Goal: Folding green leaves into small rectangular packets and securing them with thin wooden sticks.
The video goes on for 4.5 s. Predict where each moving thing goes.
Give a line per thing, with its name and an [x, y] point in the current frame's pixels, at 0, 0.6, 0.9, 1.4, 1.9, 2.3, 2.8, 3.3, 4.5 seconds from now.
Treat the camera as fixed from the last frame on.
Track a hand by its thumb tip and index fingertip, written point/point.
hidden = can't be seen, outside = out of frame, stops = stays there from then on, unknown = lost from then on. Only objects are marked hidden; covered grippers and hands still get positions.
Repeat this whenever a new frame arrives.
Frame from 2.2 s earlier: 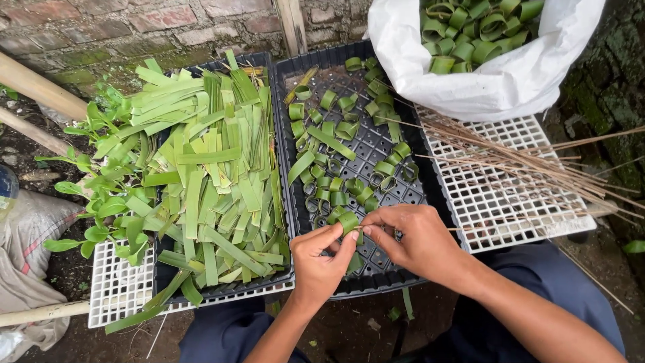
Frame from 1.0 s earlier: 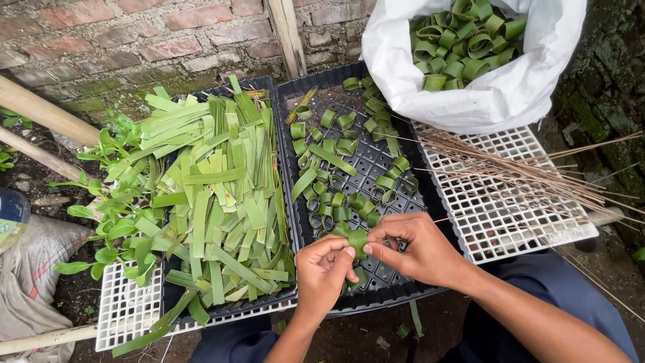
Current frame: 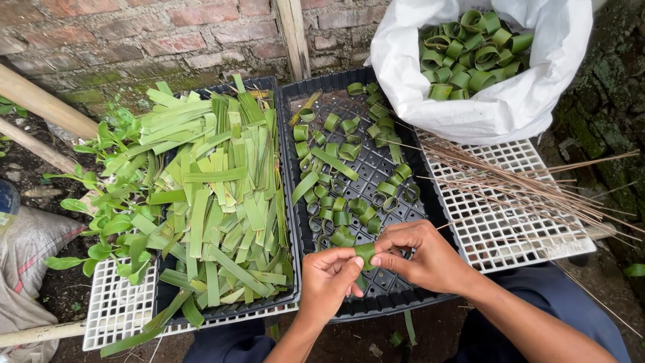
rolled green leaf strip: [365, 253] [363, 252] [363, 251] [364, 245] [360, 245] [350, 236] [365, 245] [341, 242] [341, 242]
thin wooden stick: [423, 232] [420, 236] [416, 242] [424, 243] [425, 245] [435, 231] hidden hidden [407, 212]
left hand: [364, 263]/[368, 253] [357, 259]/[362, 256] [357, 259]/[363, 255] [368, 262]/[371, 246] [363, 258]/[364, 258] [352, 250]/[356, 253] [365, 259]/[367, 245] [339, 242]/[343, 231] [245, 152]/[252, 146]
right hand: [368, 262]/[370, 263] [373, 258]/[372, 256] [370, 258]/[369, 254] [371, 259]/[373, 253] [370, 251]/[375, 254] [381, 239]/[380, 242] [364, 265]/[359, 237] [373, 232]/[392, 171] [344, 292]/[329, 262]

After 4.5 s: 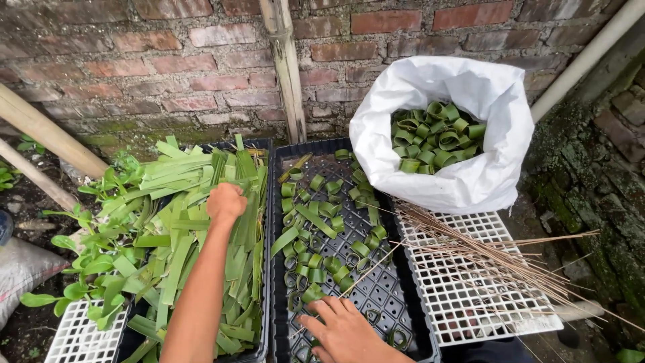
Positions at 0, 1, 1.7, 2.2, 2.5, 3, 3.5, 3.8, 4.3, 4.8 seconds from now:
green leaf strip: hidden hidden [215, 215] [218, 212] [195, 237] [311, 265] [321, 312] [293, 296] [296, 290] [305, 299]
left hand: [238, 202]/[245, 197] [202, 215]/[204, 200] [220, 230]/[216, 218] [214, 212]/[201, 213] [193, 210]/[183, 204] [330, 292]/[316, 288] [313, 291]/[314, 278] [286, 269]/[287, 270] [288, 274]/[293, 270] [295, 282]/[302, 278]
right hand: [314, 353]/[302, 319] [316, 357]/[302, 329] [321, 361]/[312, 337] outside/[312, 339] outside/[313, 340] [338, 295]/[322, 283] [324, 304]/[324, 317] [323, 305]/[315, 285] [301, 331]/[298, 329] [313, 304]/[314, 316]

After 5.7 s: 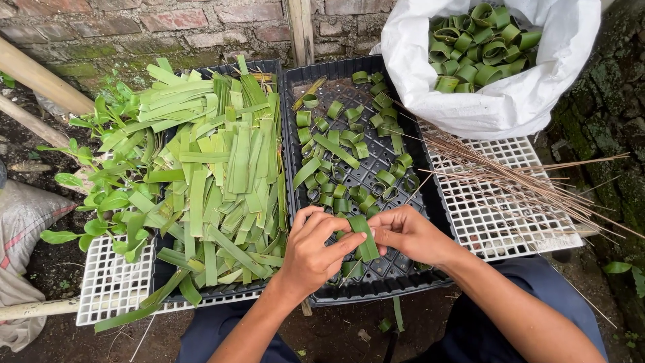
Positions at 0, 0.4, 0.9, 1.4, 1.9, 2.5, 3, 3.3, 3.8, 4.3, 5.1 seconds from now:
green leaf strip: [363, 237] [364, 237] [368, 233] [361, 231] [358, 225] [355, 221] [359, 222] [360, 224] [362, 230] [363, 229] [354, 218]
left hand: [351, 230]/[366, 235] [351, 233]/[369, 238] [353, 234]/[358, 229] [355, 231]/[355, 233] [359, 232]/[357, 235] [355, 228]/[355, 229] [354, 225]/[360, 231] [354, 225]/[359, 234] [351, 223]/[355, 243] [360, 230]/[360, 241] [363, 227]/[364, 216]
right hand: [364, 233]/[358, 244] [369, 230]/[362, 240] [374, 229]/[364, 232] [364, 228]/[357, 230] [361, 229]/[361, 232] [360, 231]/[360, 237] [360, 234]/[365, 238] [364, 220]/[362, 223] [367, 219]/[364, 222] [366, 218]/[362, 224] [357, 229]/[358, 234]

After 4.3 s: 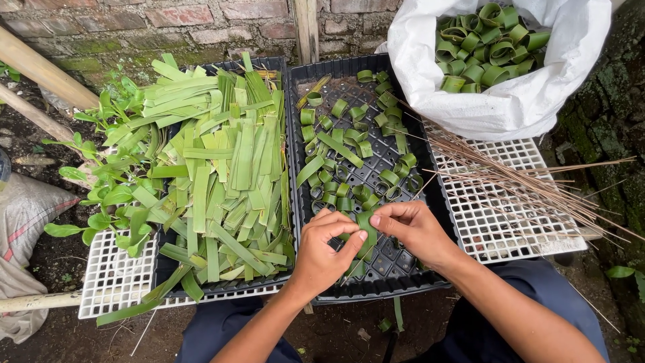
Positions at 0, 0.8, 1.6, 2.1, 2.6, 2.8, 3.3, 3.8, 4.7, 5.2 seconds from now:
thin wooden stick: [419, 192] [419, 192] [419, 192] [386, 235] [419, 239] [418, 242] [422, 246] [434, 242] [440, 235] [435, 234]
green leaf strip: [367, 228] [358, 217] [314, 206] [335, 221] [352, 228] [353, 231] [352, 234] [348, 225] [354, 227] [355, 235]
left hand: [364, 229]/[363, 240] [367, 226]/[368, 215] [316, 210]/[320, 203] [337, 228]/[339, 215] [356, 239]/[358, 226] [354, 241]/[357, 228] [349, 243]/[356, 236] [352, 237]/[352, 224] [351, 240]/[351, 232] [352, 244]/[354, 245]
right hand: [369, 217]/[366, 223] [360, 228]/[361, 233] [353, 278]/[348, 269] [367, 241]/[364, 243] [368, 237]/[369, 240] [366, 241]/[367, 247] [364, 241]/[362, 246] [362, 237]/[358, 232] [361, 237]/[359, 235] [359, 244]/[361, 246]

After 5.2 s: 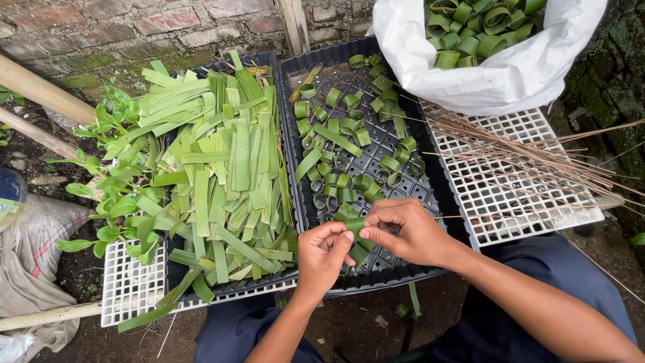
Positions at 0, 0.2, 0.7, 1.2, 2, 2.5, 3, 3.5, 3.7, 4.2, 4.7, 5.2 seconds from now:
thin wooden stick: [423, 220] [422, 219] [422, 218] [420, 210] [410, 212] [419, 211] [410, 218] stops
green leaf strip: [355, 226] [355, 229] [355, 225] [358, 222] [347, 215] [344, 213] [359, 223] [347, 222] [347, 222] [347, 222] [347, 222] hidden
green leaf strip: [241, 155] [241, 155] [241, 155] [241, 155] [241, 155] [241, 155] [241, 155] [241, 155] [240, 151] [214, 147] [264, 158] [346, 227]
left hand: [352, 234]/[355, 235] [351, 237]/[358, 236] [349, 233]/[355, 231] [351, 231]/[359, 227] [346, 225]/[352, 221] [341, 221]/[343, 213] [358, 226]/[363, 222] [250, 169]/[249, 166] [243, 172]/[234, 167] [225, 166]/[220, 162] [271, 171]/[276, 172] [341, 219]/[342, 211]
right hand: [357, 235]/[360, 236] [358, 232]/[362, 239] [365, 225]/[367, 230] [368, 223]/[371, 228] [366, 216]/[363, 219] [379, 209]/[376, 210] [370, 220]/[370, 223] [361, 234]/[363, 243] [358, 241]/[364, 247] [352, 247]/[353, 242] [356, 232]/[346, 221] [357, 249]/[346, 255]

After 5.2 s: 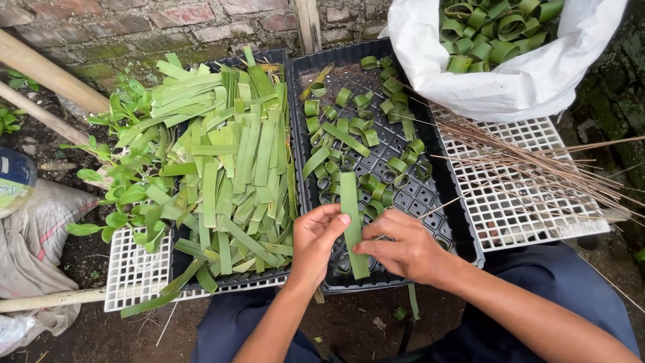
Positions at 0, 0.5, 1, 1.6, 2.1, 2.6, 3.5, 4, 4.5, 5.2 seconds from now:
green leaf strip: [353, 224] [339, 221] [360, 230] [369, 242] [368, 245] [368, 239] [370, 232] [362, 222] [358, 218] [306, 201]
left hand: [348, 217]/[349, 209] [336, 209]/[342, 204] [346, 218]/[357, 217] [352, 236]/[368, 242] [353, 237]/[366, 244] [358, 233]/[360, 238] [364, 230]/[364, 230] [361, 227]/[361, 234] [360, 224]/[361, 226] [316, 202]/[318, 199]
right hand: [363, 246]/[352, 251] [356, 248]/[351, 250] [359, 233]/[363, 242] [371, 240]/[372, 243] [377, 235]/[365, 241] [375, 234]/[367, 236] [373, 230]/[370, 232] [363, 235]/[366, 238] [364, 230]/[369, 236] [348, 237]/[343, 230]

